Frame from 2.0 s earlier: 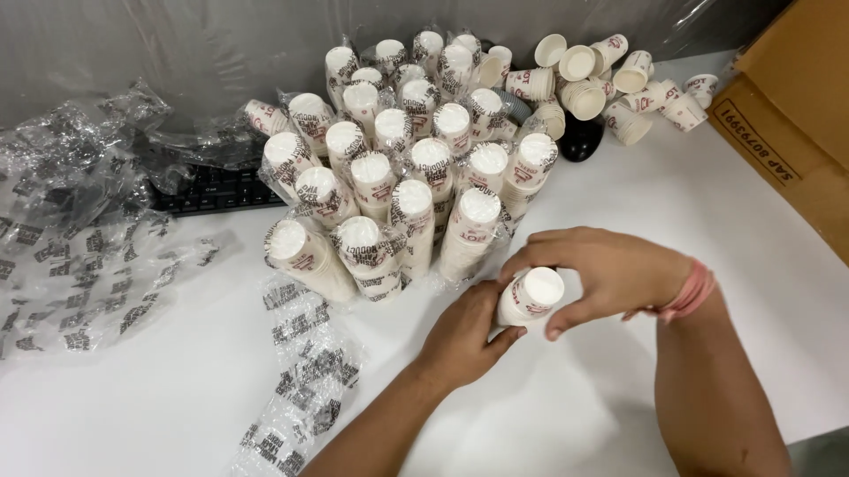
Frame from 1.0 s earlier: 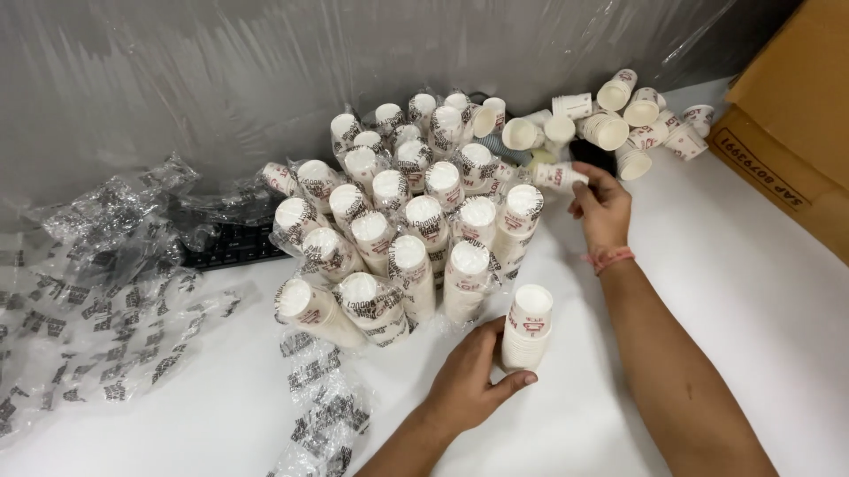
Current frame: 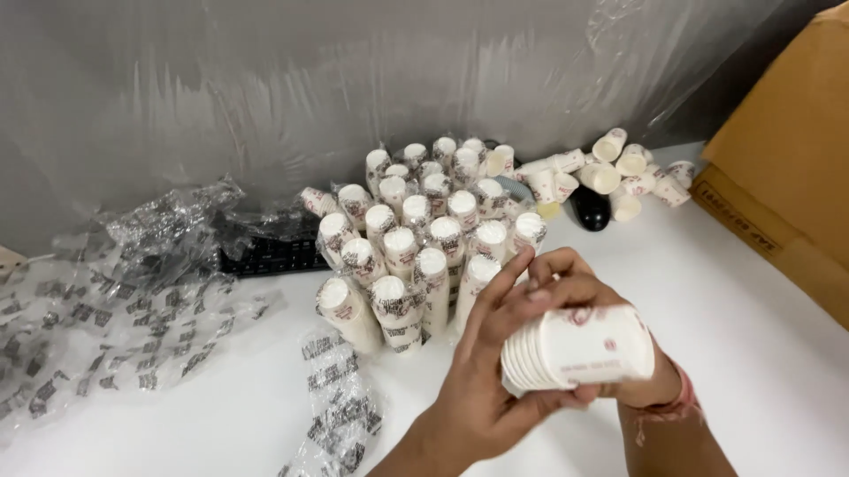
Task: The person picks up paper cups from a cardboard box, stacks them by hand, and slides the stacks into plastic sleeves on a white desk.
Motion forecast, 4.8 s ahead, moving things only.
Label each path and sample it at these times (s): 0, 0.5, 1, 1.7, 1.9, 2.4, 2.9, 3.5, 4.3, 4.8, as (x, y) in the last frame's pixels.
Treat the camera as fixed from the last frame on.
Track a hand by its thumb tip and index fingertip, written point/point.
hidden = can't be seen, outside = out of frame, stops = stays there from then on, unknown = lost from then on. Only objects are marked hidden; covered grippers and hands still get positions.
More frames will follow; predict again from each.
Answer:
short stack of white paper cups: (576, 348) (563, 301) (545, 306) (469, 280) (475, 286) (524, 314) (489, 295) (502, 304) (485, 293) (528, 319)
left hand: (586, 402)/(543, 294) (549, 349)/(540, 279) (539, 359)/(534, 283) (492, 331)/(469, 256) (487, 324)/(470, 258) (528, 354)/(498, 285) (503, 341)/(469, 281) (521, 349)/(485, 290) (504, 334)/(463, 280) (541, 362)/(503, 304)
right hand: (598, 389)/(556, 292) (605, 338)/(597, 275) (579, 349)/(558, 287) (631, 326)/(616, 278) (573, 360)/(549, 317) (567, 372)/(543, 292) (554, 358)/(544, 312) (587, 335)/(573, 276) (544, 348)/(537, 302) (552, 368)/(516, 297)

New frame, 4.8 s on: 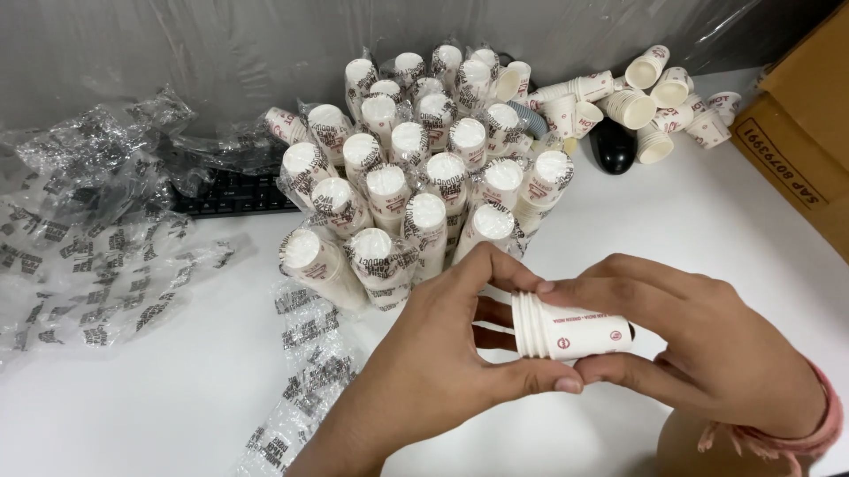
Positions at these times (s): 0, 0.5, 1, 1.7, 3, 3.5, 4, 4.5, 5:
short stack of white paper cups: (570, 327) (501, 275) (578, 323) (560, 308) hidden hidden hidden hidden hidden
few nested white paper cups: (581, 89) (581, 89) (581, 89) (581, 89) (581, 89) (581, 89) (581, 89) (625, 73) (703, 127)
left hand: (581, 384)/(530, 293) (527, 327)/(478, 254) (589, 372)/(543, 280) (574, 358)/(522, 272) (520, 320)/(447, 164) (311, 346)/(227, 245) (332, 402)/(321, 385) (383, 435)/(379, 426) (374, 441)/(369, 425)
right hand: (580, 373)/(546, 284) (573, 330)/(568, 266) (578, 374)/(552, 274) (579, 351)/(568, 252) (560, 328)/(551, 275) unknown

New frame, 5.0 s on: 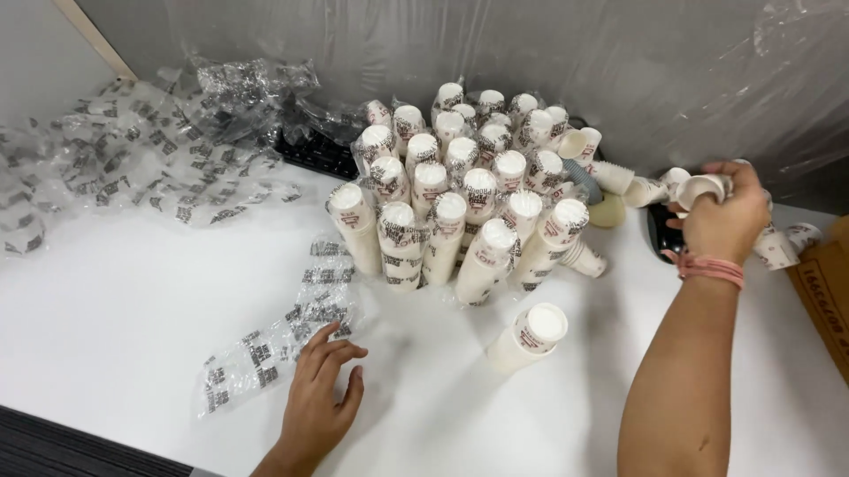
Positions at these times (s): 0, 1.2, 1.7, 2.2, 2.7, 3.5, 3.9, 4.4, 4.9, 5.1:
clear printed plastic sleeve: (265, 355) (256, 335) (268, 323) (381, 347) (466, 435) (587, 398) (583, 300) (555, 360) (565, 363) (564, 363)
left hand: (358, 372)/(361, 356) (290, 347)/(273, 328) (259, 329)/(251, 329) (369, 394)/(339, 402) (442, 475)/(439, 421) (533, 308)/(519, 319) (525, 292)/(525, 307) (498, 352)/(499, 336) (503, 357)/(505, 328) (495, 361)/(507, 332)
right hand: (701, 193)/(704, 170) (623, 338)/(644, 307) (574, 383)/(575, 323) (457, 390)/(459, 309) (500, 392)/(505, 376) (590, 313)/(606, 321) (571, 321)/(561, 297) (548, 382)/(544, 378) (564, 380)/(580, 363) (590, 388)/(609, 362)

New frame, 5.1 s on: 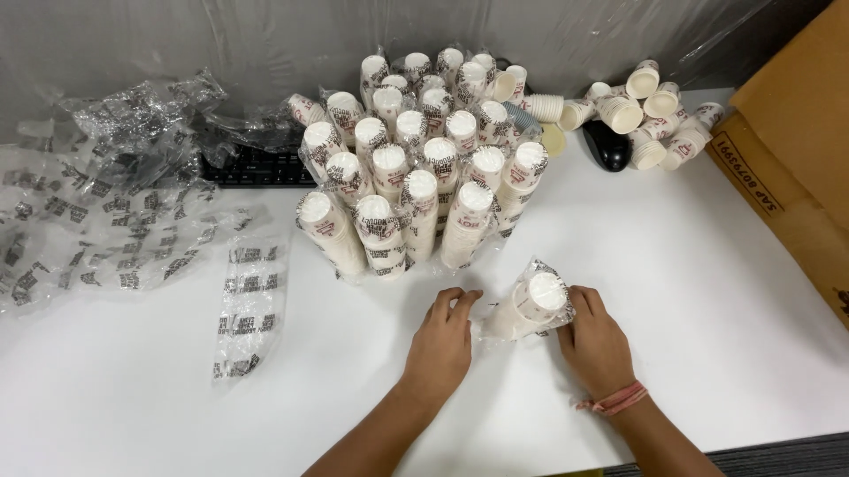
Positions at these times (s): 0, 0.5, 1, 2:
tall stack of white paper cups: (528, 306) (504, 297) (470, 334) (455, 340)
clear printed plastic sleeve: (529, 303) (504, 298) (469, 334) (453, 340)
left hand: (471, 329)/(474, 298) (530, 339)/(517, 301) (512, 359)/(500, 307) (524, 357)/(496, 319)
right hand: (559, 320)/(569, 292) (516, 366)/(531, 305) (552, 366)/(559, 360) (518, 356)/(515, 332)

